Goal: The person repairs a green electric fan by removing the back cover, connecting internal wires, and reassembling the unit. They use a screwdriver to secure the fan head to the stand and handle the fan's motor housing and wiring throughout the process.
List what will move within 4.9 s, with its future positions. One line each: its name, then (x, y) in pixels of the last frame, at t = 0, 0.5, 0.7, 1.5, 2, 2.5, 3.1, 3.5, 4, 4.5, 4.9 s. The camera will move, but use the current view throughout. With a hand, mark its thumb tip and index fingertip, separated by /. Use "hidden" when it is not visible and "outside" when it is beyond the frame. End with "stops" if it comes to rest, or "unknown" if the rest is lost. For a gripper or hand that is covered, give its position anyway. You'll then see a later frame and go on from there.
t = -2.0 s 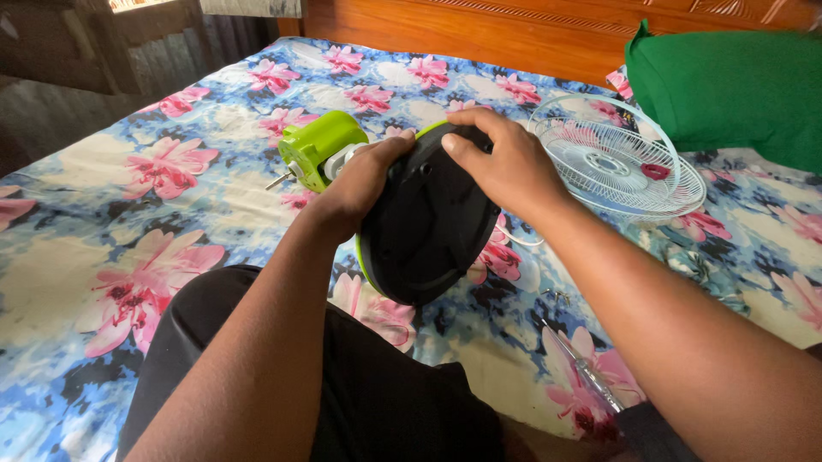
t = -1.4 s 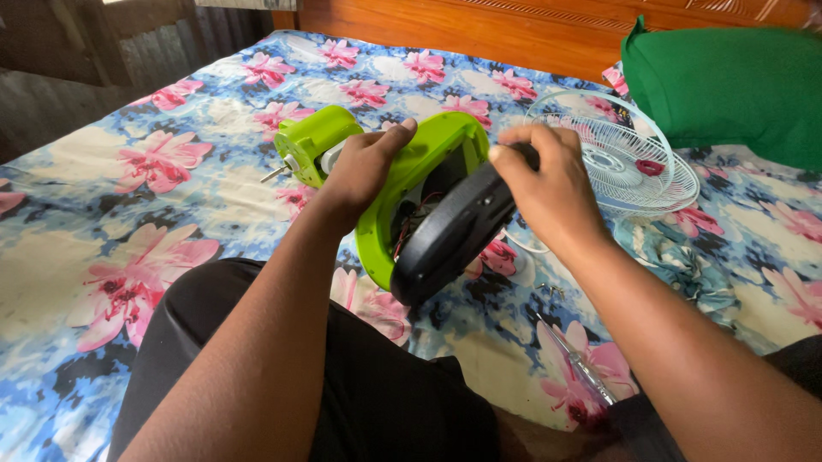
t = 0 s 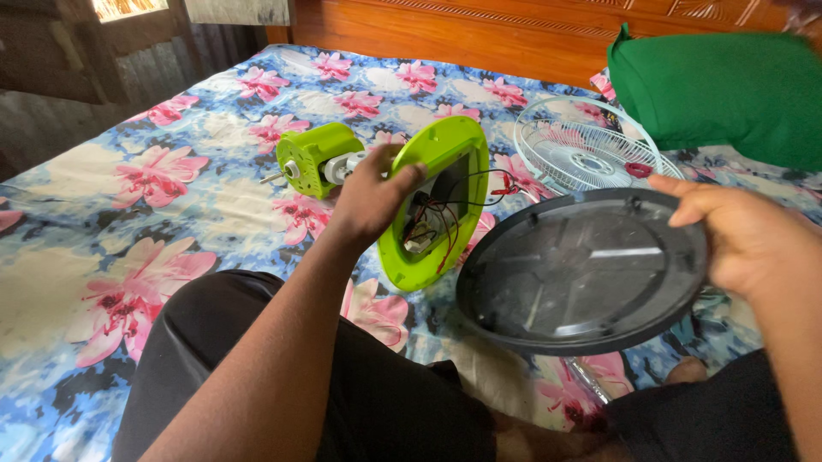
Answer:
black oval base cover: (582, 271) (694, 229) (709, 205) (725, 200) (756, 176) outside (774, 301) stops
green electric fan body: (417, 196) (416, 188) (416, 188) (416, 188) (416, 188) (428, 192) (415, 190) (398, 142) (425, 45) (440, 39) (418, 64)
white power cord: (530, 196) (530, 196) (530, 196) (530, 196) (530, 196) (530, 196) (530, 196) (524, 245) (549, 187) (571, 181) (741, 82)
piece of red tape: (506, 186) (506, 186) (506, 186) (506, 186) (515, 202) (523, 216) (506, 220) (484, 200) (589, 46) outside (560, 73)
left hand: (418, 169)/(405, 154) (519, 206)/(504, 217) (533, 291)/(523, 293) (530, 239)/(533, 234) (547, 244)/(551, 234) (378, 152)/(375, 146) (405, 184)/(403, 189) (353, 132)/(361, 151) outside outside (335, 37)/(350, 61)
right hand: (678, 218)/(650, 185) (803, 207)/(788, 187) (814, 213)/(803, 197) (814, 228)/(815, 201) (816, 227)/(807, 211) outside/(812, 228) (673, 194)/(660, 192) (586, 220)/(557, 237) (581, 234)/(531, 246) (604, 153)/(557, 152) outside/(790, 86)

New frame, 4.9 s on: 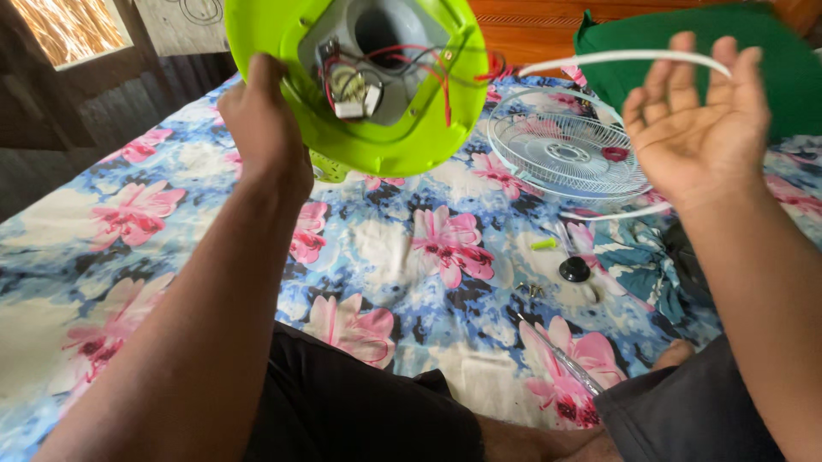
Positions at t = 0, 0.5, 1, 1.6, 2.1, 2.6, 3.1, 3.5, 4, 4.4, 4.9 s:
green electric fan body: (360, 77) (394, 166) (411, 218) stops
white power cord: (674, 55) (605, 198) (666, 278) (666, 278) (666, 278) (662, 282) (550, 337) (546, 344) stops
piece of red tape: (495, 69) (460, 229) (460, 290) (474, 301) (474, 301) (497, 270) (501, 276) (498, 297) (497, 295) (499, 293) (502, 287)
left hand: (268, 61)/(289, 82) (335, 173)/(345, 191) (367, 200)/(369, 214) (347, 207)/(326, 206) (427, 274)/(426, 273) (464, 282)/(472, 274) (475, 269)/(477, 263) (484, 277)/(488, 277) (479, 288)/(485, 279) (481, 286)/(486, 278) (481, 279)/(492, 280)
right hand: (749, 56)/(719, 53) (654, 196)/(624, 215) (509, 265)/(498, 299) (459, 243)/(460, 233) (479, 240)/(476, 248) (496, 216)/(494, 223) (504, 223)/(500, 236) (498, 266)/(498, 265) (504, 263)/(500, 261) (496, 266)/(494, 270) (489, 262)/(496, 267)

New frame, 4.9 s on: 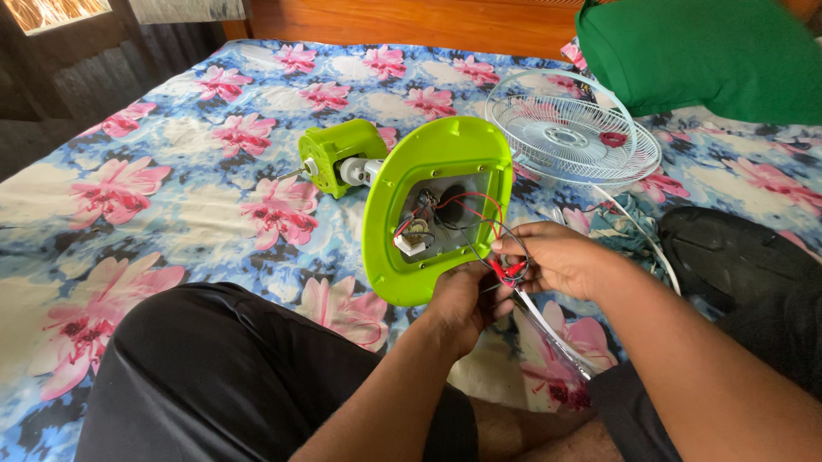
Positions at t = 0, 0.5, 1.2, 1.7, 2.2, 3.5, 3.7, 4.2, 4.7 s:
white power cord: (550, 331) (539, 341) (540, 344) (558, 364) (552, 364) (575, 347) (575, 345) stops
piece of red tape: (509, 271) (483, 289) (488, 289) (481, 283) (486, 284) (513, 239) (515, 250) (512, 228) (513, 219)
left hand: (486, 262)/(498, 263) (449, 248)/(480, 247) (463, 252)/(487, 248) (480, 240)/(499, 251) (478, 246)/(487, 255) (469, 219)/(476, 224) (470, 218)/(476, 222) (459, 226)/(466, 233) (469, 233)/(477, 238)
right hand: (495, 245)/(502, 251) (523, 214)/(530, 210) (525, 206)/(531, 201) (525, 198)/(527, 194) (512, 219)/(512, 233) (515, 206)/(521, 213) (498, 235)/(513, 235) (527, 217)/(523, 219) (532, 210)/(529, 210)

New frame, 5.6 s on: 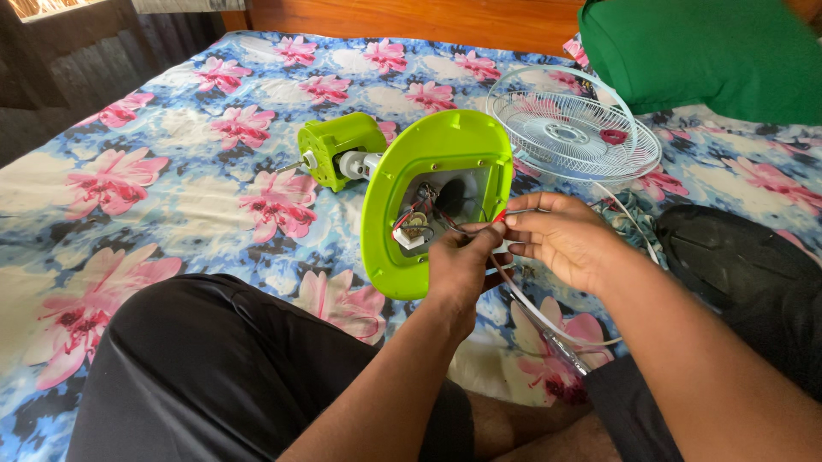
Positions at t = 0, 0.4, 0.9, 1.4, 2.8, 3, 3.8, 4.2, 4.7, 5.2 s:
white power cord: (572, 339) (578, 339) (583, 334) (580, 332) (572, 334) (578, 339) (581, 343) (584, 350) stops
piece of red tape: (500, 219) (502, 234) (490, 231) (486, 238) (502, 249) (498, 240) (504, 236) (503, 238) (503, 241) (512, 251)
left hand: (497, 226)/(498, 231) (489, 224)/(502, 236) (496, 236)/(499, 226) (488, 237)/(492, 226) (492, 238)/(493, 232) (488, 228)/(490, 227) (491, 226)/(492, 219) (508, 241)/(510, 239) (507, 249)/(508, 245) (505, 262)/(505, 260)
right hand: (516, 217)/(513, 207) (509, 239)/(502, 221) (494, 245)/(492, 227) (489, 245)/(488, 236) (505, 249)/(518, 254) (512, 228)/(505, 233) (509, 225)/(496, 225) (510, 234)/(516, 248) (518, 241)/(530, 249) (521, 223)/(523, 222)

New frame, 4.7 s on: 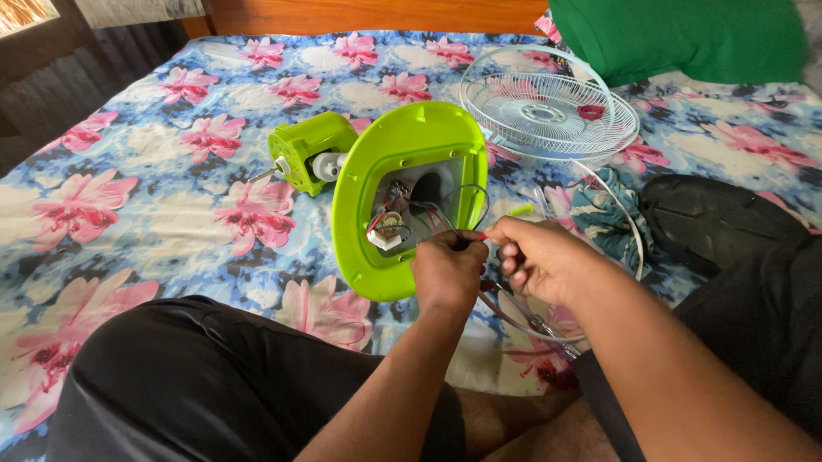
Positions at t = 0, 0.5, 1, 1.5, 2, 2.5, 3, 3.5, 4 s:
white power cord: (568, 339) (562, 342) (620, 313) (619, 315) (620, 315) stops
piece of red tape: (477, 236) (486, 246) hidden hidden hidden hidden hidden (476, 255) (475, 257)
left hand: (481, 244)/(482, 240) (480, 257)/(481, 255) (470, 260)/(454, 244) (468, 259)/(460, 240) (465, 267)/(454, 255) (463, 261)/(455, 252) (455, 250)/(464, 237) (446, 249)/(446, 239) (440, 255)/(440, 243)
right hand: (492, 234)/(505, 241) (493, 216)/(496, 215) (408, 231)/(406, 205) (405, 236)/(399, 209) (401, 230)/(407, 196) (409, 230)/(397, 203) (407, 237)/(392, 203) (393, 257)/(401, 206) (394, 256)/(404, 198)

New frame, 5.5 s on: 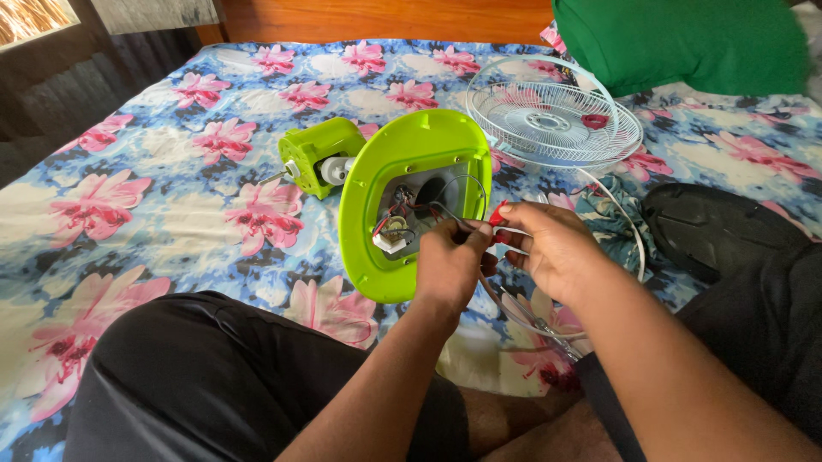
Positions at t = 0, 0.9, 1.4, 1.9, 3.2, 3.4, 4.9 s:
white power cord: (568, 335) (565, 343) (595, 311) (602, 336) (583, 351) (558, 358) (564, 358)
piece of red tape: (497, 216) (518, 229) (671, 172) (597, 193) (519, 270) (513, 273) (504, 265)
left hand: (488, 226)/(490, 231) (496, 238)/(496, 245) (455, 252)/(460, 252) (478, 228)/(493, 236) (487, 255)/(487, 263) (489, 262)/(489, 267) (492, 256)/(485, 274)
right hand: (511, 210)/(507, 211) (543, 213)/(545, 216) (701, 174)/(683, 162) (587, 187)/(588, 184) (499, 252)/(497, 263) (498, 263)/(497, 272) (487, 247)/(485, 260)

